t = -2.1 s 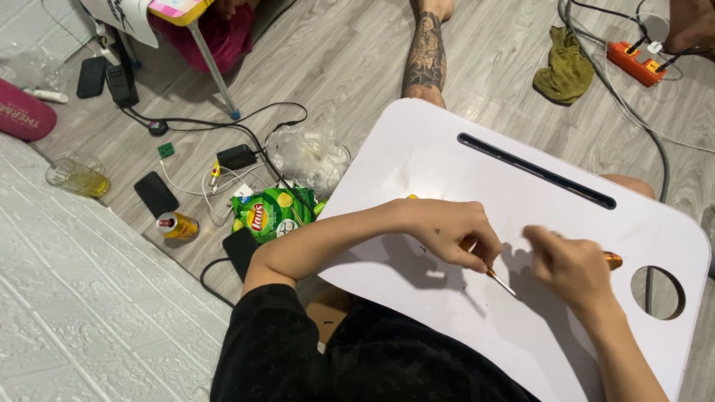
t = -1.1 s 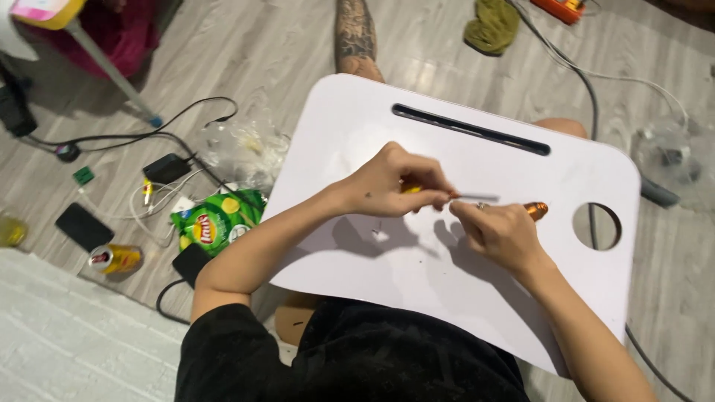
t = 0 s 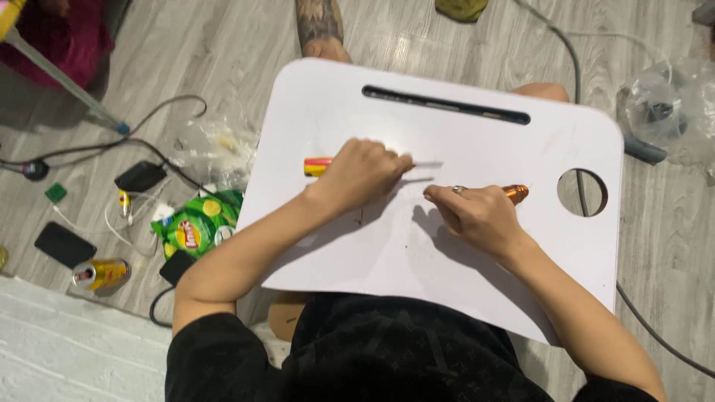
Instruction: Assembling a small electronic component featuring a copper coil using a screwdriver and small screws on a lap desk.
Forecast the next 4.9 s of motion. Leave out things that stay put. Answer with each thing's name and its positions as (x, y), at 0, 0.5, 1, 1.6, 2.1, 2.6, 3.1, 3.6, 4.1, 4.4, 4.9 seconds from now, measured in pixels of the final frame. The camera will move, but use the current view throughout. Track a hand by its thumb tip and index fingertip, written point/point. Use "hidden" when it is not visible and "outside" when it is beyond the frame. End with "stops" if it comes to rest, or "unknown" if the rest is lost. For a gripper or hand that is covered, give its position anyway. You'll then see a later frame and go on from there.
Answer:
screwdriver with yellow and red handle: (373, 166) (390, 193) (395, 173) (380, 180) (393, 200) (399, 187) (384, 162) (383, 186) (384, 191) (385, 161) (385, 184)
copper coil component: (513, 194) (531, 191) (517, 201) (528, 196) (538, 191) (515, 193) (505, 190) (521, 188) (536, 185) (506, 190) (537, 188)
thin copper wire: (422, 184) (428, 203) (431, 170) (432, 192) (432, 210) (435, 192) (421, 159) (432, 189) (425, 202) (424, 160) (424, 190)
left hand: (394, 168)/(399, 166) (419, 203)/(419, 202) (422, 166)/(423, 171) (401, 187)/(409, 179) (423, 210)/(422, 208) (429, 192)/(426, 195) (413, 158)/(412, 161) (410, 196)/(407, 197) (415, 201)/(409, 203) (414, 160)/(413, 160) (411, 190)/(410, 192)
right hand: (441, 191)/(429, 194) (448, 179)/(442, 179) (442, 192)/(427, 188) (446, 187)/(452, 196) (451, 182)/(449, 181) (443, 199)/(435, 202) (435, 208)/(424, 202) (463, 169)/(458, 171) (453, 173)/(449, 168) (433, 198)/(419, 193) (448, 184)/(461, 193)

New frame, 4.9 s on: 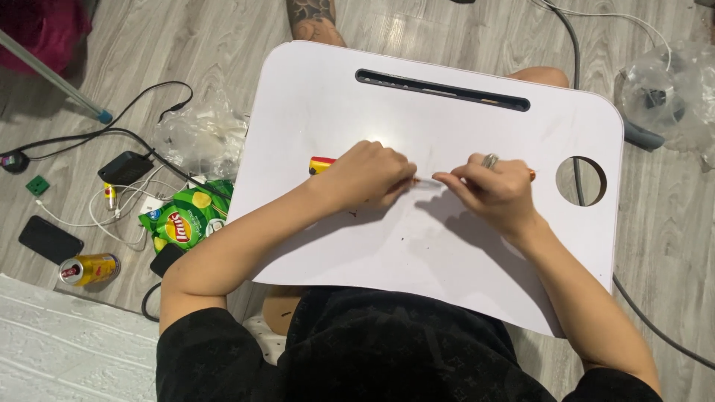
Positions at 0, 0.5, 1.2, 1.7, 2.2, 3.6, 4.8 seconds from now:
screwdriver with yellow and red handle: (378, 174) (390, 188) (387, 179) (380, 211) (383, 165) (382, 155) (383, 153)
copper coil component: (531, 175) (525, 181) (475, 182) hidden hidden (506, 194) (506, 194)
thin copper wire: (418, 180) (425, 197) (432, 185) (426, 229) hidden (421, 157) (421, 152)
left hand: (405, 179)/(403, 181) (419, 199)/(415, 201) (422, 186)/(422, 186) (417, 241)/(399, 232) (415, 168)/(413, 162) (419, 161)/(417, 151) (419, 159)/(421, 141)
right hand: (442, 173)/(455, 182) (445, 176)/(435, 169) (418, 210)/(405, 212) (460, 181)/(449, 194) (443, 176)/(437, 178) (429, 197)/(426, 191) (430, 194)/(428, 190)

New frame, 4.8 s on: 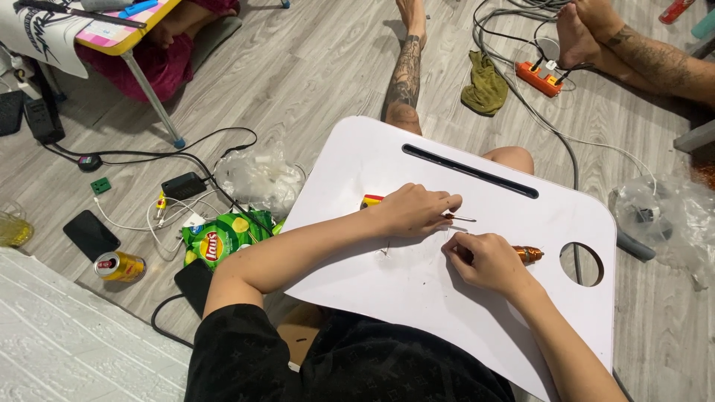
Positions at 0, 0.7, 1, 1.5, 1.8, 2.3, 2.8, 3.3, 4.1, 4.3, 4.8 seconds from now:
screwdriver with yellow and red handle: (418, 211) (419, 208) (422, 206) (426, 214) (429, 226) (427, 239) (414, 215) (429, 214) (415, 224) (413, 214) (415, 231)
thin copper wire: (450, 217) (452, 218) (452, 218) (454, 219) (452, 234) (451, 257) (453, 238) (456, 219) (448, 218) (446, 218) (446, 249)
left hand: (449, 222)/(452, 207) (452, 211)/(451, 205) (456, 209)/(449, 206) (453, 222)/(452, 215) (448, 237)/(449, 230) (446, 262)/(448, 257) (445, 222)/(444, 217) (451, 221)/(449, 215) (434, 231)/(439, 226) (443, 219)/(440, 213) (438, 249)/(443, 244)
right hand: (453, 254)/(451, 250) (453, 249)/(450, 246) (453, 246)/(452, 241) (456, 237)/(453, 234) (451, 244)/(449, 246) (460, 242)/(455, 240) (457, 238)/(453, 234) (457, 229)/(453, 227) (449, 240)/(452, 237) (447, 238)/(447, 237) (453, 240)/(460, 241)

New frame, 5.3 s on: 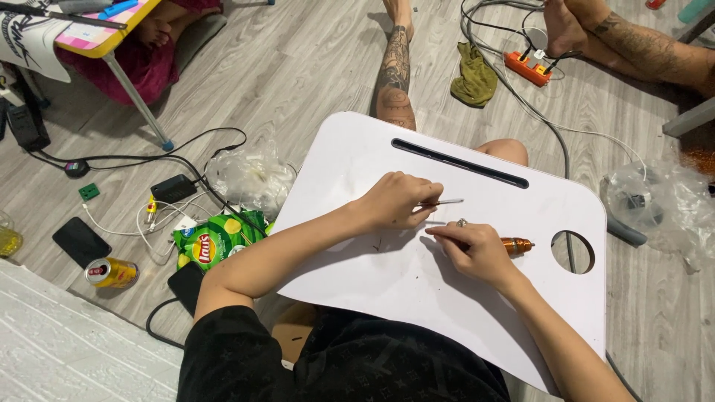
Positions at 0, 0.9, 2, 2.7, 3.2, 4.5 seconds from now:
screwdriver with yellow and red handle: (407, 205) (414, 234) (414, 219) (414, 221) (416, 215) (420, 215)
copper coil component: (515, 246) (527, 250) (525, 250) (541, 256) stops
thin copper wire: (433, 204) hidden hidden (441, 235) stops
left hand: (428, 207)/(436, 197) (445, 238)/(451, 229) (443, 234)/(452, 216) (437, 240)/(444, 232) (436, 231)/(440, 226) (434, 226)/(431, 224)
right hand: (440, 236)/(430, 233) (451, 226)/(444, 229) (447, 219)/(442, 225) (448, 224)/(462, 230) stops

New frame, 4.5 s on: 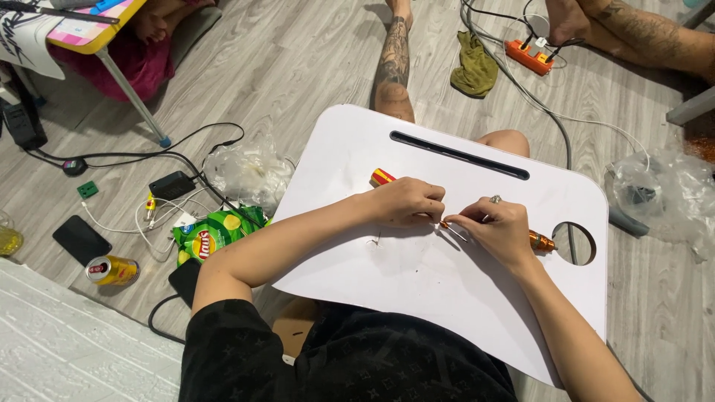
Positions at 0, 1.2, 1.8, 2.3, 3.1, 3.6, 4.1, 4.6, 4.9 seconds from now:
screwdriver with yellow and red handle: (420, 208) (416, 210) (418, 210) (417, 209) (419, 202) (417, 203) (414, 190) (418, 213) (414, 207)
copper coil component: (541, 241) (540, 240) (536, 243) (535, 245) (534, 245) (534, 246) (521, 249) (533, 251) (527, 246)
left hand: (434, 218)/(431, 217) (435, 217)/(437, 215) (434, 218)/(437, 215) (433, 229)/(426, 222) (428, 214)/(432, 215) (426, 213)/(431, 214) (435, 191)/(448, 183) (439, 226)/(437, 223) (423, 218)/(431, 219)
right hand: (448, 217)/(462, 218) (452, 216)/(465, 216) (448, 218)/(461, 220) (449, 224)/(456, 222) (450, 221)/(458, 219) (454, 220)/(454, 215) (448, 222)/(444, 212) (451, 224)/(455, 228) (448, 231)/(449, 235)

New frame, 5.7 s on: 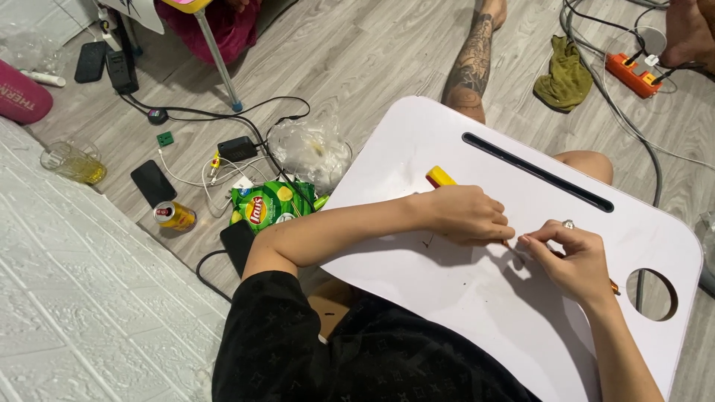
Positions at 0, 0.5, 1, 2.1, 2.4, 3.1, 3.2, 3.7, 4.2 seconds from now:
screwdriver with yellow and red handle: (480, 218) (490, 217) (481, 197) (470, 223) (477, 199) (486, 196) (493, 212) (480, 196) (475, 212)
copper coil component: (614, 288) (602, 279) (600, 278) (611, 292) (593, 281) (593, 281) (596, 282) (595, 281) (606, 289)
thin copper wire: (508, 243) (530, 237) (522, 210) (497, 250) (515, 210) (524, 205) (530, 224) (518, 205) hidden
left hand: (498, 238)/(496, 232) (512, 237)/(521, 236) (503, 201)/(512, 200) (490, 246)/(477, 242) (504, 206)/(499, 202) (508, 204)/(510, 198) (513, 224)/(514, 222) (505, 201)/(503, 198) (493, 225)/(497, 224)
right hand: (525, 243)/(524, 242) (519, 247)/(511, 240) (516, 243)/(506, 232) (523, 233)/(526, 232) (508, 250)/(498, 237) (510, 254)/(495, 237) (512, 248)/(501, 239) (510, 253)/(497, 240) (515, 248)/(514, 247)

